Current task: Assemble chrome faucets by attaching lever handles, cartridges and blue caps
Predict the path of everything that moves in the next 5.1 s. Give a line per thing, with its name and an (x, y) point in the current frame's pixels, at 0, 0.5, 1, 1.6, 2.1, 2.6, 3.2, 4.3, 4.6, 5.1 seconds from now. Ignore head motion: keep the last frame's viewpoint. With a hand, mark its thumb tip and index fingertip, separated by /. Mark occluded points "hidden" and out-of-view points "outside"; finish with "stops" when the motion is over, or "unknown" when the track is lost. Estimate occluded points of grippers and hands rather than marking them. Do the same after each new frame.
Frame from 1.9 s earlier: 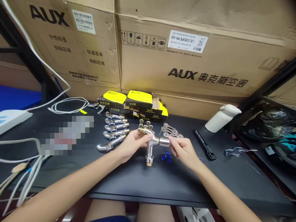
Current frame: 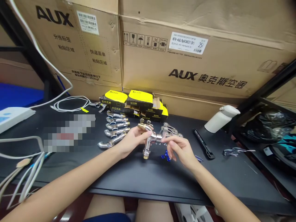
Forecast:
assembled chrome faucet with lever: (152, 137) (151, 139) (153, 141) (153, 142) (155, 144) (154, 145) (154, 145) (178, 119) stops
left hand: (153, 132)/(153, 130) (153, 132)/(156, 134) (155, 134)/(155, 135) (156, 135)/(154, 136) (158, 142)/(156, 142) (157, 136)/(155, 139) (157, 135)/(158, 136) (162, 184)/(159, 192) (164, 177)/(159, 185) (173, 181)/(158, 185)
right hand: (167, 142)/(161, 143) (159, 151)/(160, 134) (160, 141)/(153, 137) (153, 159)/(157, 139) (163, 145)/(154, 154) (169, 141)/(155, 152) (166, 140)/(163, 147) unknown

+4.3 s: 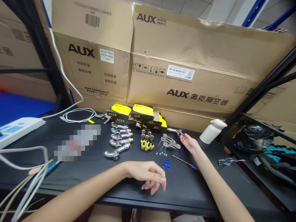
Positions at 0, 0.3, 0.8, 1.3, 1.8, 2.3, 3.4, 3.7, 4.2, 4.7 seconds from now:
chrome faucet body: (117, 152) (117, 152) (117, 152) (117, 152) (117, 152) (117, 152) (122, 156) (125, 154) (126, 155) (126, 156)
brass and chrome spout connector: hidden hidden hidden hidden hidden hidden (161, 143) (165, 139) (160, 145) (161, 146)
left hand: (167, 182)/(163, 193) (167, 177)/(163, 188) (174, 183)/(161, 190) (172, 190)/(160, 192) (169, 190)/(160, 197) (142, 132)/(140, 133) (130, 154)/(127, 153) (138, 150)/(129, 150) (148, 151)/(149, 144) (142, 155)/(138, 146)

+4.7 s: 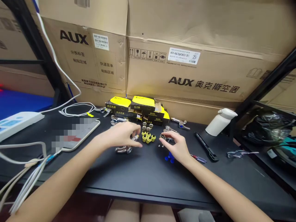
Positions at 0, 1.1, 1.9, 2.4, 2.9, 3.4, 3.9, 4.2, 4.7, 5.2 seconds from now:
chrome faucet body: (126, 148) (149, 131) (148, 134) (148, 137) (149, 136) (149, 136) (149, 137) (149, 136) (151, 138) (151, 139)
brass and chrome spout connector: (163, 137) (160, 140) (158, 146) (155, 149) (155, 148) (156, 147) (156, 150) (157, 150) (158, 154) (159, 154)
left hand: (142, 146)/(138, 137) (151, 132)/(150, 132) (155, 132)/(152, 132) (151, 131)/(151, 136) (153, 130)/(151, 135) (154, 130)/(151, 134) (153, 132)/(152, 132) (155, 136)/(156, 137) (155, 134)/(151, 139) (156, 134)/(151, 141)
right hand: (161, 139)/(161, 136) (159, 144)/(160, 137) (157, 151)/(155, 145) (158, 153)/(152, 150) (159, 154)/(153, 152) (159, 154)/(152, 151) (159, 155)/(152, 151) (158, 153)/(153, 148) (157, 158)/(152, 150) (158, 159)/(154, 153)

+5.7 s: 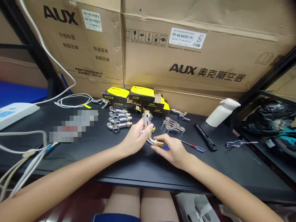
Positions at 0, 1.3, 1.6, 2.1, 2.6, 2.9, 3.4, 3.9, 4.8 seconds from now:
chrome faucet body: (148, 128) (141, 144) (144, 147) (140, 144) stops
brass and chrome spout connector: (159, 144) (130, 161) (129, 155) (123, 149) stops
yellow valve cartridge: hidden hidden hidden (143, 126) (144, 129) (144, 126) (151, 128) (150, 131) (147, 125)
chrome lever handle: hidden (168, 127) (168, 127) (170, 125) (170, 128) (173, 127) (161, 127) (158, 130) (155, 122)
left hand: (152, 126)/(150, 131) (149, 148)/(141, 148) (148, 152)/(146, 147) (148, 131)/(146, 125) (150, 133)/(149, 130) (150, 130)/(150, 126) (158, 134)/(155, 126) (159, 135)/(156, 130) (157, 131)/(157, 120)
right hand: (154, 149)/(154, 141) (178, 123)/(173, 126) (171, 122)/(172, 125) (173, 125)/(172, 125) (167, 131)/(167, 130) (168, 128)/(168, 128) (165, 130)/(164, 124) (165, 130)/(159, 128) (168, 127)/(165, 125)

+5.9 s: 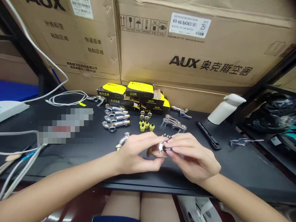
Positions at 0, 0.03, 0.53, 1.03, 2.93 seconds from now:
small silver screw: (167, 149) (167, 150) (163, 151) (164, 149) (162, 153)
screwdriver with red and blue handle: (202, 149) (202, 149) (202, 149) (202, 149) (190, 134)
left hand: (161, 157)/(171, 142) (161, 158)/(171, 142) (163, 159)/(172, 144) (163, 159)/(172, 144) (160, 168)/(170, 149)
right hand: (171, 154)/(172, 150) (171, 156)/(172, 152) (174, 163)/(164, 153) (205, 143)/(202, 135) (249, 125)/(215, 127)

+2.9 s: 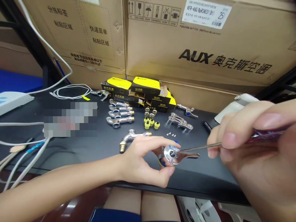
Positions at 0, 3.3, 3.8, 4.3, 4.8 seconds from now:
yellow valve cartridge: (162, 160) (158, 147) hidden hidden hidden
chrome lever handle: (174, 155) (175, 150) (172, 145) (171, 145) (170, 140)
small silver screw: (172, 154) (180, 151) (177, 148) (177, 149) hidden
screwdriver with red and blue handle: (236, 141) hidden hidden (202, 161) (212, 155)
left hand: (169, 170)/(182, 150) (174, 161)/(179, 143) (169, 154)/(176, 142) (169, 152)/(176, 143) (160, 147)/(171, 141)

